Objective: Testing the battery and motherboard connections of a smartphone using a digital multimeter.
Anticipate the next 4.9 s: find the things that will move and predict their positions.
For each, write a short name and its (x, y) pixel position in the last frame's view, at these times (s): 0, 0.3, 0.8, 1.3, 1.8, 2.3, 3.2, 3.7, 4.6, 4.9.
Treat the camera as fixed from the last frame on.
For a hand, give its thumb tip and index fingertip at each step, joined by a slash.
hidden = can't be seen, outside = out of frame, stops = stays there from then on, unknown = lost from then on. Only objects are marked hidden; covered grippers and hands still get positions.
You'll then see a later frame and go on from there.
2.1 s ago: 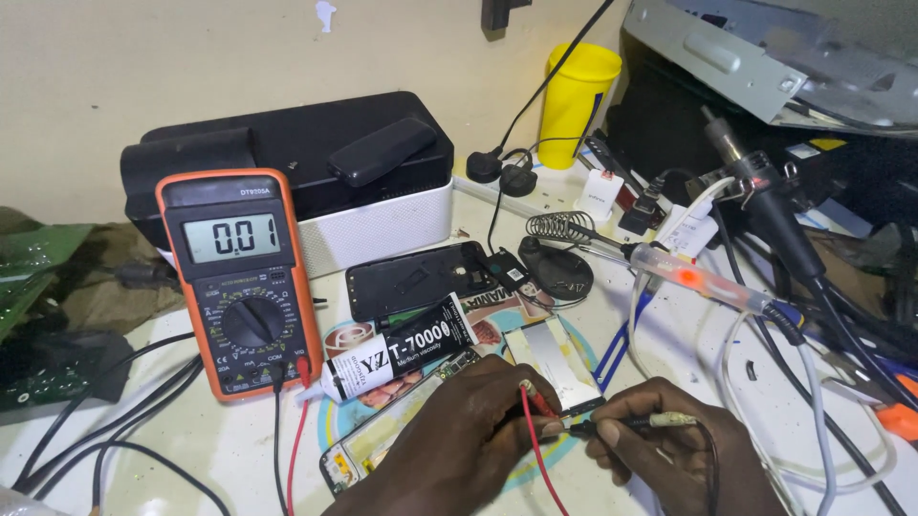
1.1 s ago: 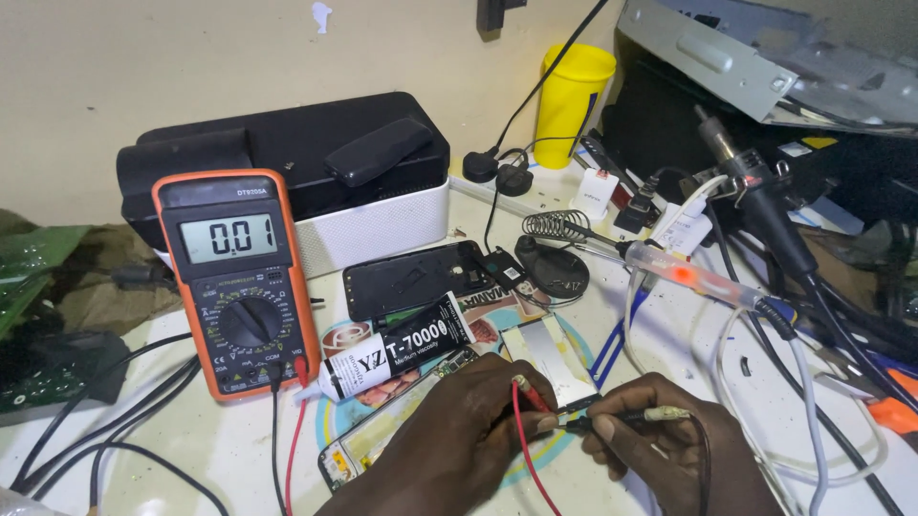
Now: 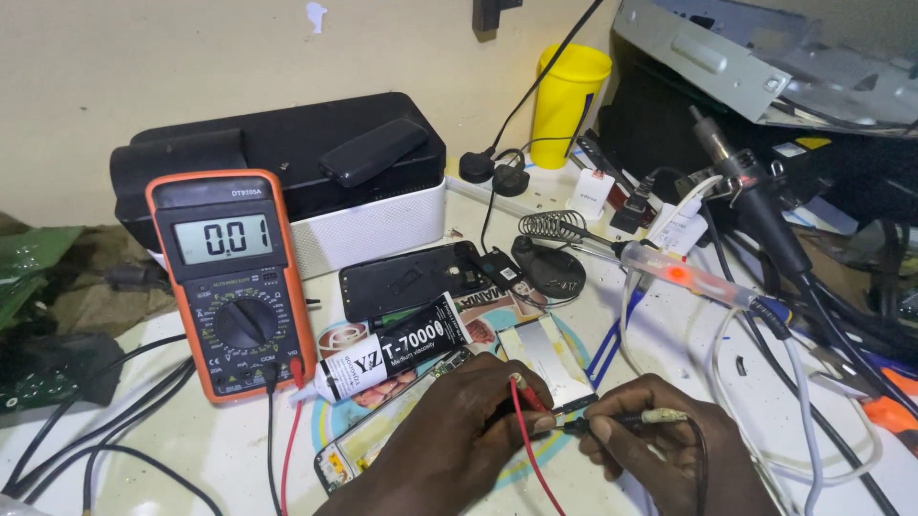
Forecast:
red multimeter probe: (529, 394) (529, 396) (530, 397) (530, 398) (529, 398) (529, 395) (531, 397) (530, 394) (509, 416) (510, 415)
left hand: (555, 419)/(545, 419) (555, 418)/(544, 420) (554, 416)/(546, 420) (550, 417)/(546, 417) (553, 417)/(544, 421) (553, 415)/(544, 421) (554, 416)/(546, 420) (559, 415)/(544, 420) (544, 424)/(530, 422) (538, 424)/(530, 421)

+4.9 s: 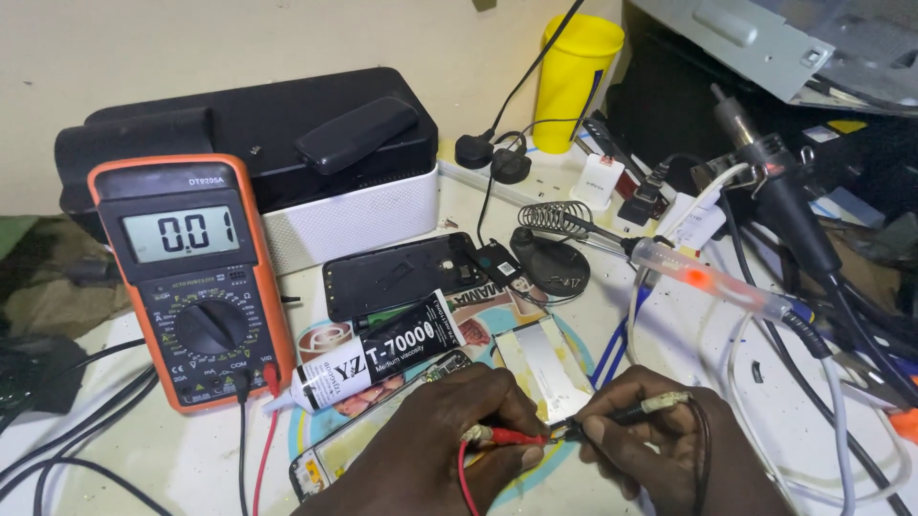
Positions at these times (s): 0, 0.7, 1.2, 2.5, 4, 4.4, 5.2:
red multimeter probe: (506, 436) (509, 439) (512, 444) (511, 443) hidden (537, 511) (537, 511)
black multimeter probe: (624, 414) (623, 412) (625, 411) (623, 410) hidden (618, 448) hidden
phone battery: (542, 370) (542, 370) (542, 370) (542, 370) (542, 370) (542, 370) (522, 359)
opened smartphone body with exposed motherboard: (360, 437) (360, 437) (360, 437) (360, 437) (360, 437) (447, 435) (419, 423)
left hand: (538, 448)/(530, 442) (546, 450)/(535, 441) (547, 447)/(541, 447) (546, 448)/(545, 443) outside (417, 466)/(446, 438) (437, 497)/(389, 383)
right hand: (587, 426)/(589, 427) (587, 421)/(588, 427) (586, 420)/(586, 427) (583, 419)/(586, 424) (656, 427)/(620, 372) (583, 426)/(563, 387) (507, 401)/(547, 337)

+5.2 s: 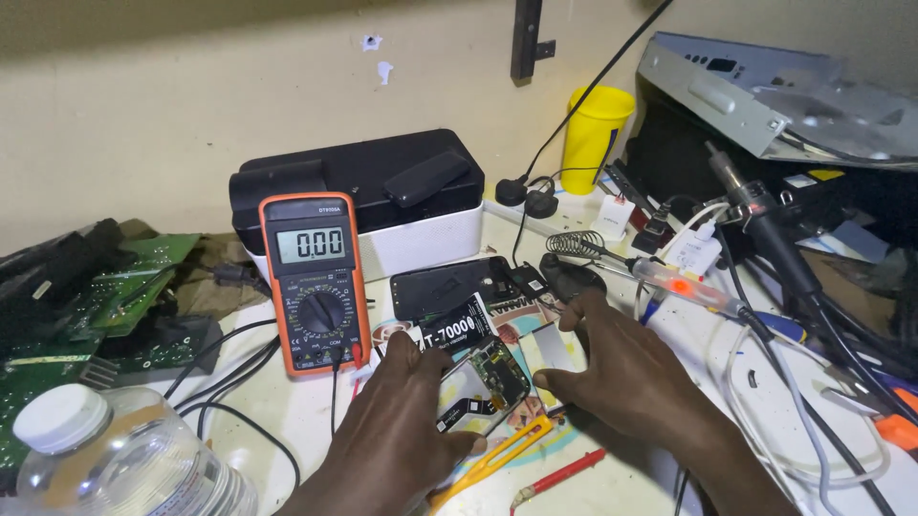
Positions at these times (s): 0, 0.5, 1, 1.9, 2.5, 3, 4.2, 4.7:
phone battery: (552, 354) (554, 290) (557, 297) (491, 344) (494, 350) (493, 359) (487, 362) (472, 354)
opened smartphone body with exposed motherboard: (470, 398) (440, 324) (479, 329) (481, 340) (488, 347) (487, 352) (484, 357) (467, 346)
left hand: (485, 450)/(449, 365) (425, 308)/(433, 294) (479, 389)/(446, 294) (450, 338)/(467, 301) (452, 338)/(473, 305) (449, 340)/(469, 313) (486, 367)/(476, 324) (470, 349)/(475, 319)
right hand: (540, 379)/(572, 333) (599, 304)/(565, 272) (572, 292)/(577, 298) (501, 349)/(505, 345) (491, 381)/(503, 289) (489, 390)/(504, 314) (505, 355)/(521, 308) (495, 389)/(500, 292)

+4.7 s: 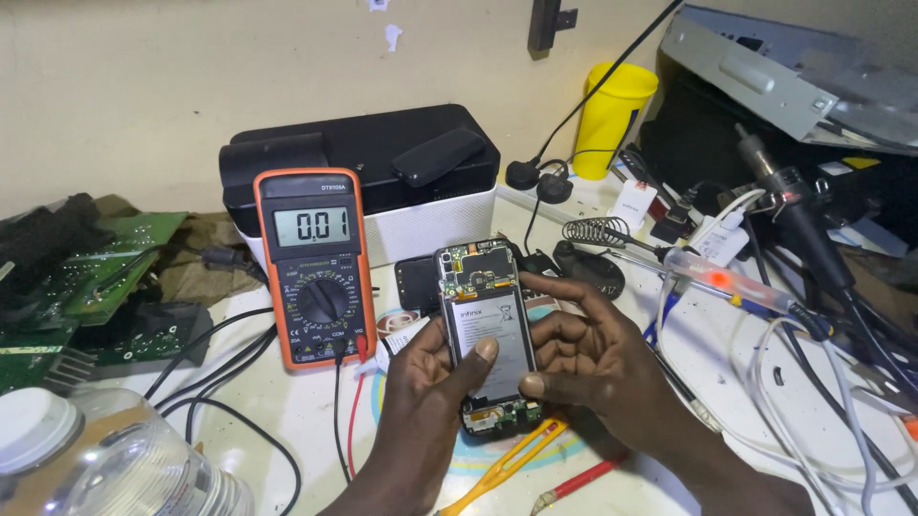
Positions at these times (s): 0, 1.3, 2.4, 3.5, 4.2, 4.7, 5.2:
phone battery: (491, 347) (546, 384) (534, 410) (534, 369) (538, 363) (546, 374) (537, 370)
opened smartphone body with exposed motherboard: (489, 338) (538, 357) (527, 375) (526, 350) (533, 343) (538, 357) (530, 350)
left hand: (496, 343)/(497, 309) (547, 371)/(535, 299) (514, 366)/(527, 330) (495, 307)/(508, 305) (506, 315)/(518, 309) (514, 322)/(516, 326) (505, 319)/(512, 310)
right hand: (524, 387)/(525, 280) (552, 339)/(552, 330) (541, 358)/(529, 340) (516, 310)/(532, 284) (528, 309)/(528, 301) (529, 309)/(534, 302) (520, 315)/(535, 258)

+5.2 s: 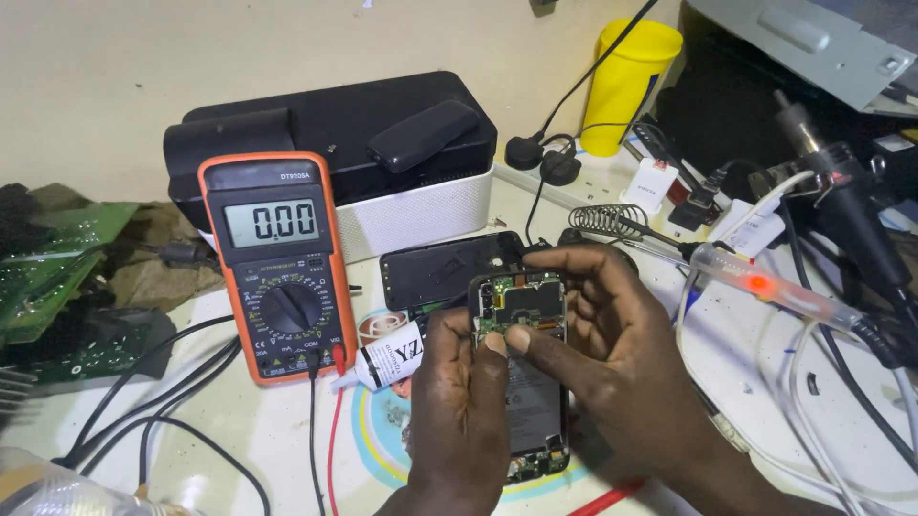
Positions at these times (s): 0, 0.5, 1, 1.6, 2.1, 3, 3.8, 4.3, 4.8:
phone battery: (532, 401) (543, 409) (542, 404) (529, 403) (512, 386) hidden hidden hidden hidden
opened smartphone body with exposed motherboard: (524, 378) (536, 386) (539, 381) (530, 393) (513, 380) (526, 410) (520, 408) (519, 403) (527, 401)
left hand: (495, 340)/(504, 326) (506, 343)/(519, 336) (508, 338)/(526, 329) (504, 324)/(511, 335) (443, 287)/(526, 259) (501, 319)/(520, 347) (497, 318)/(542, 329) (499, 318)/(536, 326) (483, 306)/(501, 328)
right hand: (512, 339)/(531, 266) (522, 336)/(543, 275) (526, 332)/(547, 274) (585, 286)/(540, 269) (638, 384)/(619, 386) (593, 401)/(595, 383) (599, 406)/(585, 389) (560, 370)/(547, 371) (518, 370)/(540, 390)

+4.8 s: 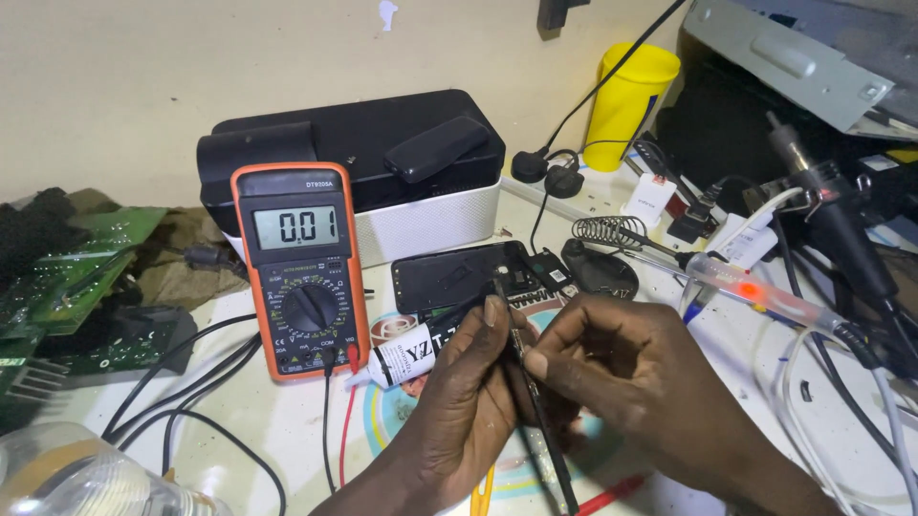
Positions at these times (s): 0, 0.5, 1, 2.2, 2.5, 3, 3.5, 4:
red multimeter probe: (610, 496) (610, 496) (610, 496) (619, 491) (609, 479) (416, 367) (389, 346) (382, 349)
black multimeter probe: hidden hidden hidden (699, 399) (703, 399) outside (690, 431) (572, 351)
phone battery: hidden hidden hidden (553, 351) (553, 351) (553, 351) (553, 351) (535, 355)
opened smartphone body with exposed motherboard: (534, 394) (532, 390) (548, 318) (538, 352) (538, 352) (538, 352) (538, 352) (521, 355)
left hand: (494, 303)/(510, 324) (487, 293)/(508, 297) (421, 243)/(396, 215) (579, 512)/(557, 515) (580, 505)/(573, 502) (459, 392)/(425, 351) (396, 345)/(421, 337) (421, 353)/(432, 334)
right hand: (527, 361)/(547, 381) (522, 357)/(539, 362) (547, 328)/(562, 323) (764, 498)/(723, 492) (750, 484)/(719, 476) (851, 482)/(770, 422) (632, 414)/(610, 419) (507, 410)/(524, 323)

